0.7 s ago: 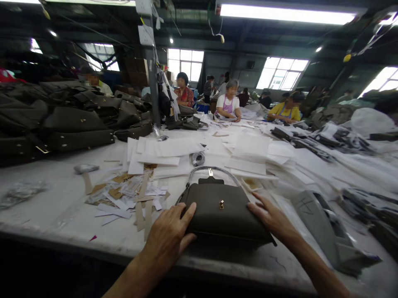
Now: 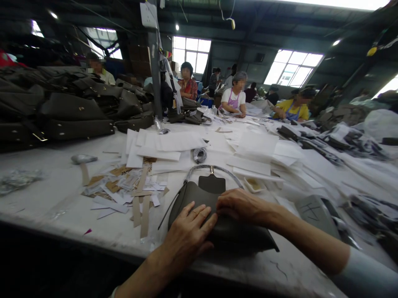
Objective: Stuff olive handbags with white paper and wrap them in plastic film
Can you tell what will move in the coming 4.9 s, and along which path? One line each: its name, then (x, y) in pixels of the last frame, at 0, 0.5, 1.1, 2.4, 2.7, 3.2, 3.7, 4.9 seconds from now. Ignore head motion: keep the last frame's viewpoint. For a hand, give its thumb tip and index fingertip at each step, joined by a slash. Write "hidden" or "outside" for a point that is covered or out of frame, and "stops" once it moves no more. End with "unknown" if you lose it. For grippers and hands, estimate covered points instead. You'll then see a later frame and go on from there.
olive handbag: (219, 219) (220, 222) (220, 221) (214, 216) (212, 216) (205, 212) (205, 208) (208, 207)
folded white foam strip: (159, 154) (159, 154) (159, 154) (159, 154) (159, 154) (159, 154) (159, 153) (138, 166)
left hand: (211, 247)/(218, 217) (211, 249)/(218, 220) (211, 246)/(218, 222) (201, 232)/(217, 219) (217, 248)/(224, 221) (181, 236)/(186, 218) (157, 155)/(160, 155) (176, 152)/(175, 147)
right hand: (224, 210)/(221, 216) (220, 221)/(223, 222) (223, 201)/(224, 203) (234, 233)/(221, 218) (218, 235)/(213, 207) (212, 236)/(204, 211) (212, 233)/(204, 211) (211, 229)/(203, 209)

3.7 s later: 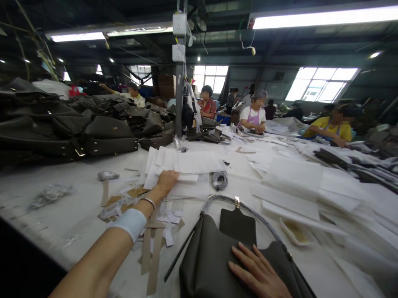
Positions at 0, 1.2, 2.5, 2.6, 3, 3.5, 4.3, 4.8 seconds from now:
olive handbag: (230, 261) (233, 260) outside outside outside outside stops
white wrapping sheet: (199, 162) (198, 163) (258, 277) (258, 281) (243, 262) (243, 278) (245, 264) (246, 262)
folded white foam strip: (177, 175) (155, 190) stops
left hand: (174, 176)/(177, 176) (194, 174)/(194, 168) outside outside/(243, 295) outside outside outside (253, 286)/(260, 283)
right hand: outside/(229, 266) outside/(228, 263) (245, 291)/(233, 269) (246, 285)/(231, 269) outside/(240, 261) (287, 295)/(271, 286) (254, 270)/(252, 273) (255, 266)/(252, 270)

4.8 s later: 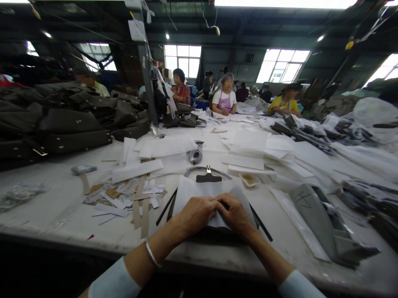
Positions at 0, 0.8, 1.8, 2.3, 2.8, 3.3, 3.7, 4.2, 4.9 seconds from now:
olive handbag: (210, 227) (210, 227) (210, 227) (210, 227) (210, 221) (211, 215) stops
white wrapping sheet: (210, 200) (210, 203) (210, 204) (210, 208) (212, 208) (212, 209) (213, 209) (213, 209) (211, 213)
left hand: (214, 212)/(219, 210) (210, 218)/(211, 217) (213, 220)/(210, 198) (214, 221)/(210, 197) (208, 192)/(208, 193) (205, 190)/(202, 191) (205, 186)/(200, 190) (201, 184)/(198, 184) (193, 188)/(202, 189)
right hand: (217, 202)/(215, 205) (213, 211)/(211, 213) (211, 206)/(210, 207) (207, 193)/(204, 196) (213, 193)/(212, 198) (212, 190)/(215, 196) (212, 191)/(212, 193) (216, 184)/(220, 178) (217, 181)/(221, 198)

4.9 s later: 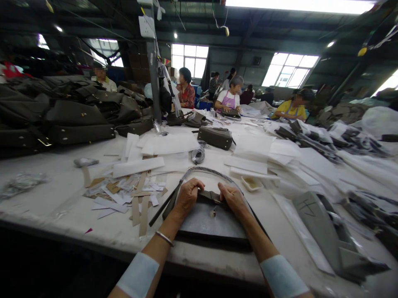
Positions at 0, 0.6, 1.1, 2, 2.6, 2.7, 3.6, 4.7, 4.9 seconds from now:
left hand: (194, 188)/(203, 190) (207, 205)/(211, 213) (211, 223)/(219, 219) (217, 249)/(219, 217) (214, 246)/(219, 220) (214, 244)/(218, 220) (207, 230)/(216, 225) (207, 239)/(216, 223) (211, 243)/(216, 223)
right hand: (219, 183)/(222, 200) (212, 193)/(213, 195) (212, 193)/(213, 195) (213, 192)/(213, 194) (212, 200)/(210, 203) (214, 207)/(211, 209) (211, 215)/(206, 215) (211, 213)/(210, 215) (212, 214)/(210, 215)

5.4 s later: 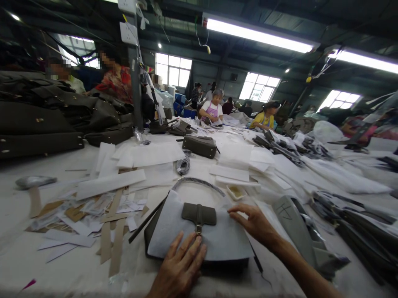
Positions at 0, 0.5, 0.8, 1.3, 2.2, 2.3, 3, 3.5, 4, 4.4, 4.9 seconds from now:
folded white foam strip: (238, 183) (234, 173) (203, 199) (196, 233) (198, 238) (198, 237) (196, 240) (196, 230) (198, 232) (197, 235) (204, 232)
left hand: (196, 264)/(207, 248) (198, 263)/(207, 248) (199, 262)/(208, 246) (201, 265)/(207, 250) (200, 246)/(201, 225) (200, 249)/(201, 227) (197, 265)/(205, 243) (201, 252)/(206, 233) (211, 254)/(209, 232) (213, 257)/(208, 228) (213, 255)/(212, 231)
right hand: (232, 214)/(228, 214) (247, 180)/(245, 178) (226, 214)/(219, 210) (220, 253)/(203, 240) (211, 262)/(201, 232) (209, 268)/(202, 229) (216, 259)/(202, 239) (208, 250)/(203, 229) (213, 241)/(208, 232) (213, 238)/(209, 230) (240, 222)/(242, 215)

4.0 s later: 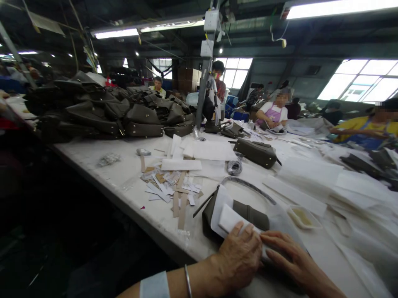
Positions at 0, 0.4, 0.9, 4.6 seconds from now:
right hand: (266, 251)/(259, 239) (266, 248)/(260, 238) (310, 251)/(312, 245) unknown

